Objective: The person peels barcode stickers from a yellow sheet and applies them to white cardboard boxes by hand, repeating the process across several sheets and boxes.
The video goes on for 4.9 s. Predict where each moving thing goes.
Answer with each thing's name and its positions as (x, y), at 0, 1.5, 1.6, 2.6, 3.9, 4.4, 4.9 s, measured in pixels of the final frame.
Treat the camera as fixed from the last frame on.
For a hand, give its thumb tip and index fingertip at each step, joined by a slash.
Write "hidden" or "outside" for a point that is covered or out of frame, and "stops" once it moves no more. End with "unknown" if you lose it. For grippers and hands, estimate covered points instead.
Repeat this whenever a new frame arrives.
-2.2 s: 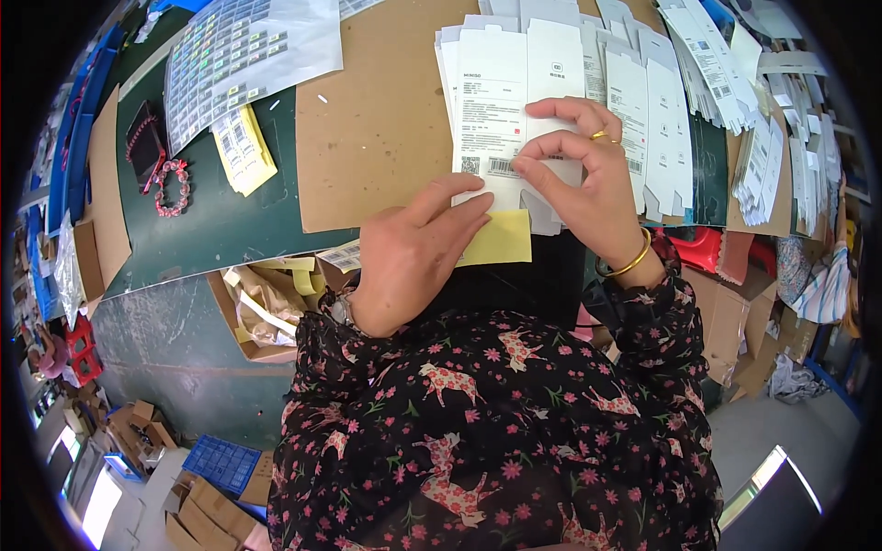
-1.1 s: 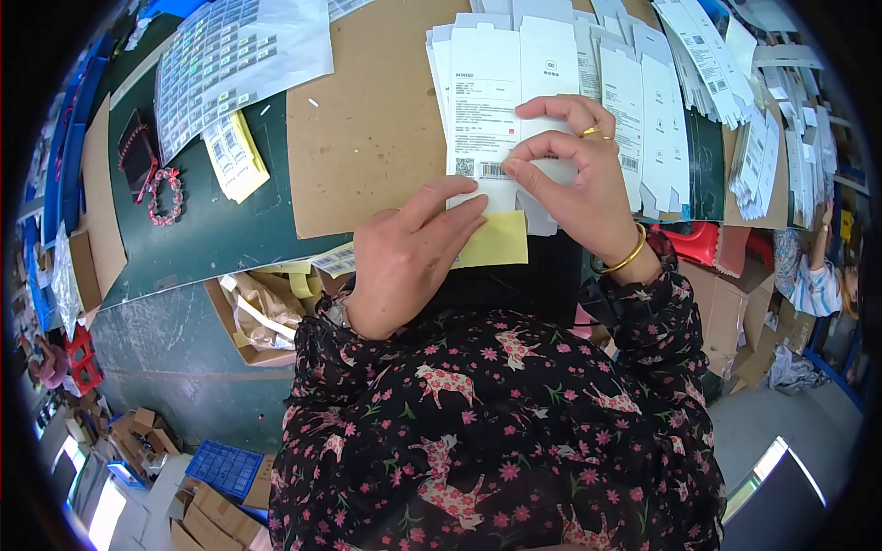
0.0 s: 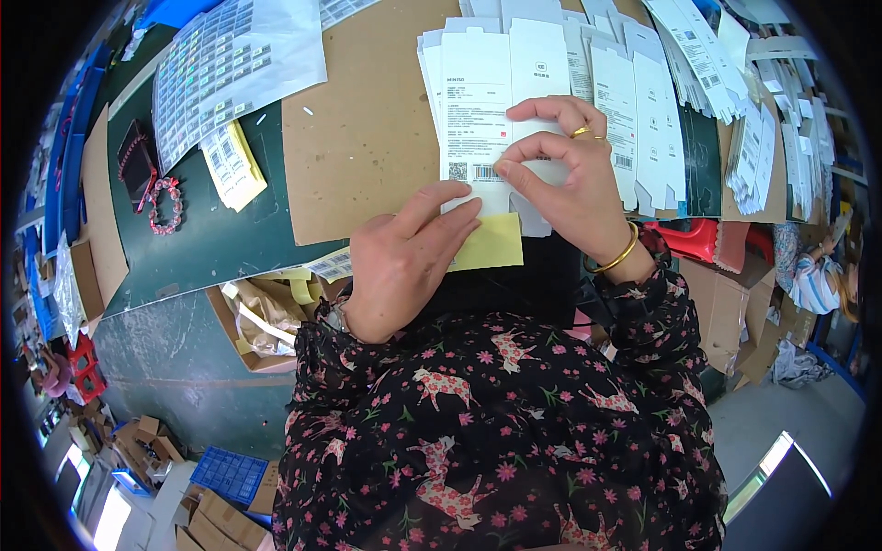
yellow barcode sticker sheet: (455, 247) (453, 246) (453, 246) (435, 259) (429, 242) (429, 243) (437, 242)
flat white cardboard box: (507, 124) (507, 124) (507, 124) (510, 117) (645, 123) stops
small barcode sticker: (487, 172) (487, 171) (487, 171) (496, 170) (628, 155) stops
small barcode sticker: hidden hidden hidden hidden hidden (439, 240) (491, 248)
left hand: (468, 228)/(474, 208) (459, 231)/(470, 210) (459, 231)/(469, 210) (458, 219)/(451, 178) (438, 193)/(432, 150) (437, 183)/(414, 128) (444, 198)/(438, 159)
right hand: (505, 170)/(511, 163) (505, 171)/(512, 167) (504, 171)/(512, 167) (543, 158)/(574, 109) (566, 209)/(569, 191) (461, 250)/(456, 231) (519, 237)/(525, 229)

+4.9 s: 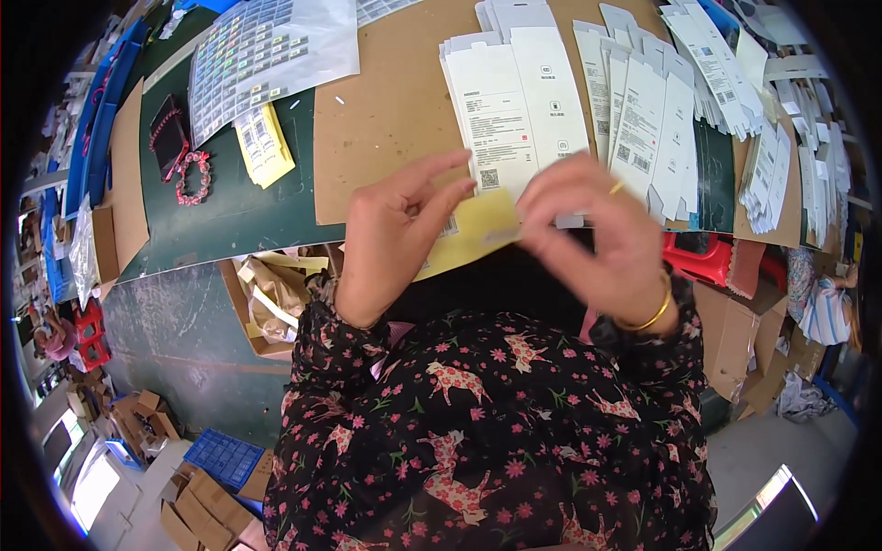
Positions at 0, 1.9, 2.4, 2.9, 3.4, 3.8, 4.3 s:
yellow barcode sticker sheet: (452, 231) (475, 249) stops
small barcode sticker: (502, 236) hidden hidden (513, 183) stops
left hand: (461, 190)/(459, 153) (486, 231)/(497, 204) unknown

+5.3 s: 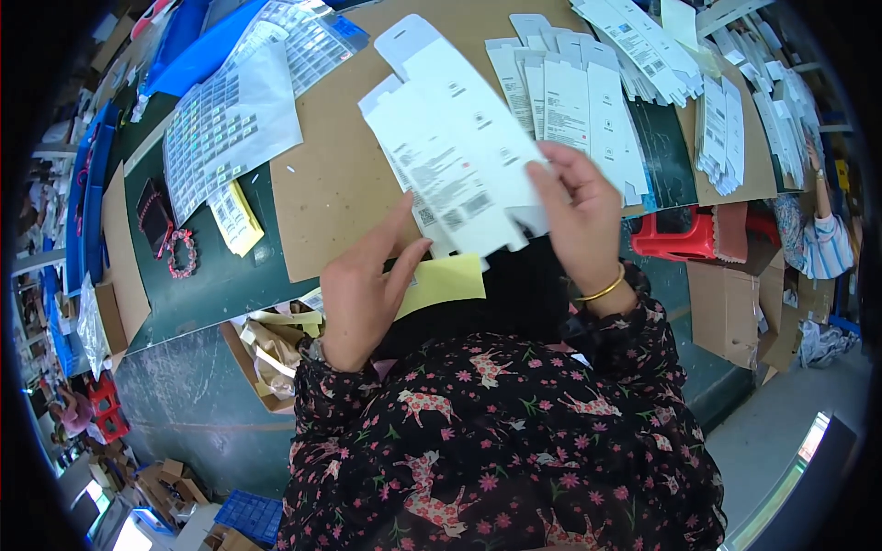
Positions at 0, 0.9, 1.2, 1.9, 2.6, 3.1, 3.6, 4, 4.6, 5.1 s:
yellow barcode sticker sheet: (416, 287) (406, 323) (415, 325) (414, 301) (420, 286) stops
flat white cardboard box: (458, 146) (588, 118) stops
small barcode sticker: (477, 204) (590, 146) stops
small barcode sticker: hidden (403, 301) (410, 312) (504, 155) (452, 203) (449, 207) stops
left hand: (424, 247)/(410, 201) (388, 261)/(350, 207) (377, 265)/(352, 220) (432, 237)/(411, 205) (441, 246)/(433, 231) (441, 246)/(432, 230) (441, 245)/(431, 229) (441, 247)/(434, 226) stops
right hand: (532, 170)/(534, 147) (424, 295)/(414, 283) (434, 307)/(426, 303) (514, 167)/(514, 158) (466, 199)/(470, 191) (465, 203)/(469, 194) stops

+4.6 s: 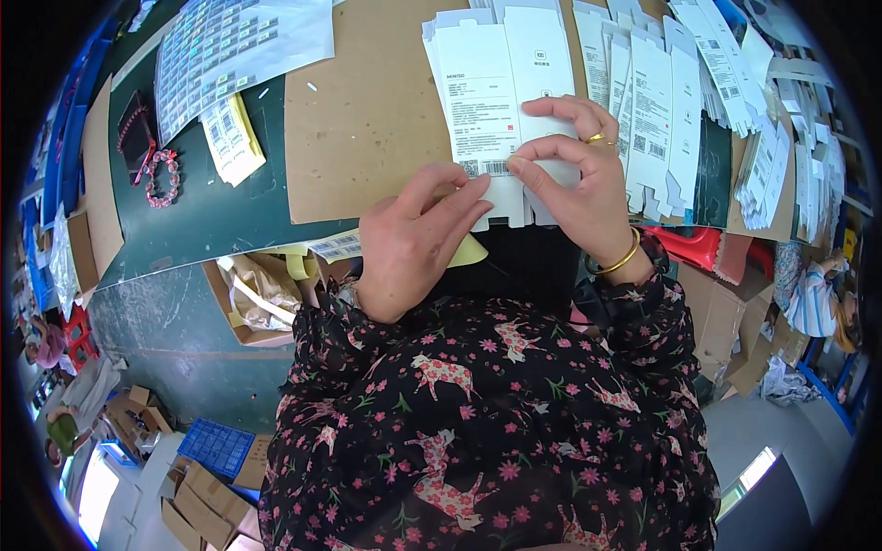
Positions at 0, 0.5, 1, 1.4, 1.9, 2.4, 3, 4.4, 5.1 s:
yellow barcode sticker sheet: (448, 252) (448, 255) (437, 239) (384, 234) (383, 227) (412, 234) (426, 237) (437, 259) (418, 259)
flat white cardboard box: (513, 114) (513, 114) (513, 114) (513, 114) (512, 93) (531, 85) (655, 106) (678, 122) (676, 130)
small barcode sticker: (495, 167) (494, 171) (486, 153) hidden hidden hidden hidden (661, 158) (673, 166)
left hand: (481, 212)/(482, 184) (479, 214)/(481, 186) (468, 197)/(473, 177) (496, 206)/(488, 196) (489, 186)/(462, 137) (485, 186)/(468, 138) (482, 185)/(467, 138) (455, 197)/(446, 149) (429, 190)/(430, 166)
right hand: (514, 169)/(520, 164) (515, 170)/(521, 165) (496, 154)/(518, 107) (518, 150)/(541, 107) (559, 132)/(586, 93) (594, 124)/(596, 94) (692, 152)/(703, 144) (608, 158)/(607, 136) (570, 184)/(578, 159)

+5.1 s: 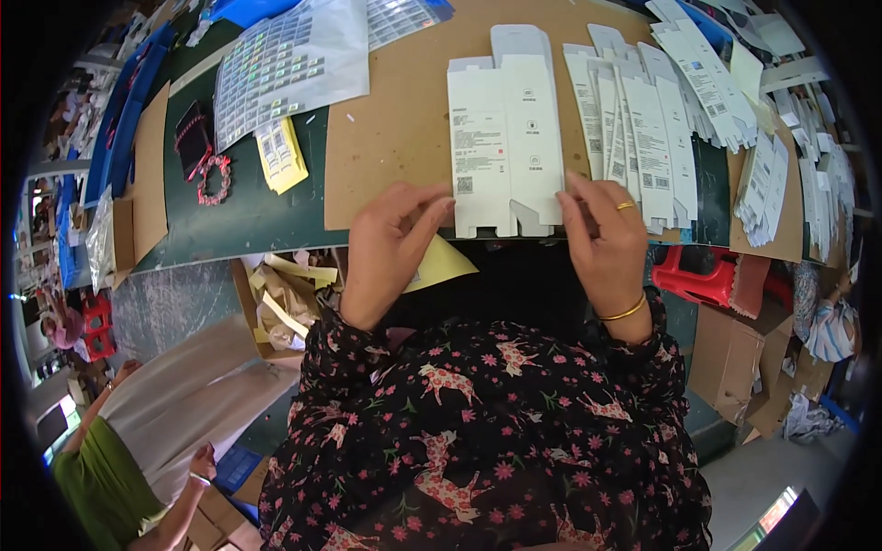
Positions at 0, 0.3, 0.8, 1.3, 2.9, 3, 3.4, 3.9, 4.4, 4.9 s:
yellow barcode sticker sheet: (430, 266) (436, 288) (460, 258) (460, 235) (463, 254) stops
small barcode sticker: hidden hidden (447, 253) (459, 243) (496, 190) stops
left hand: (442, 206)/(444, 187) (458, 229)/(466, 186) (451, 232)/(458, 222) (457, 219)/(457, 195) (474, 231)/(478, 215) stops
right hand: (563, 201)/(569, 178) (473, 273)/(472, 232) (505, 226)/(507, 203) (477, 249)/(477, 237) (510, 186)/(514, 179) (510, 186)/(514, 179) unknown

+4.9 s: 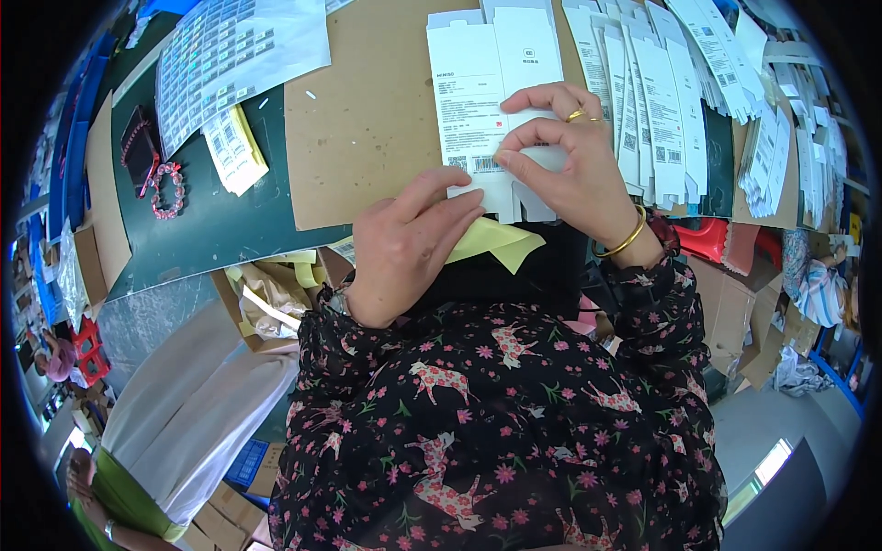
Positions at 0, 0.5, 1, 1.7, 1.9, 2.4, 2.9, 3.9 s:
yellow barcode sticker sheet: (460, 242) (460, 242) (462, 241) (476, 230) (484, 221) (435, 263) (463, 293) (457, 252)
flat white cardboard box: (500, 112) (500, 112) (500, 112) (507, 99) (530, 72) (685, 107) (688, 126) (688, 126)
small barcode sticker: (487, 164) (486, 162) (485, 162) (504, 133) (518, 117) (661, 127) (679, 156) (679, 156)
small barcode sticker: hidden hidden hidden hidden hidden hidden (458, 284) (462, 228)
left hand: (473, 214)/(475, 200) (470, 213)/(472, 198) (475, 213)/(476, 200) (484, 190)/(463, 150) (490, 184)/(471, 145) (449, 216)/(442, 177) (470, 251)/(479, 183) (461, 191)/(426, 135)
right hand: (508, 159)/(510, 153) (508, 158)/(511, 154) (490, 154)/(510, 113) (561, 142)/(580, 105) (574, 130)/(588, 95) (711, 160)/(728, 142) (496, 271)/(495, 235) (481, 222)/(480, 208)

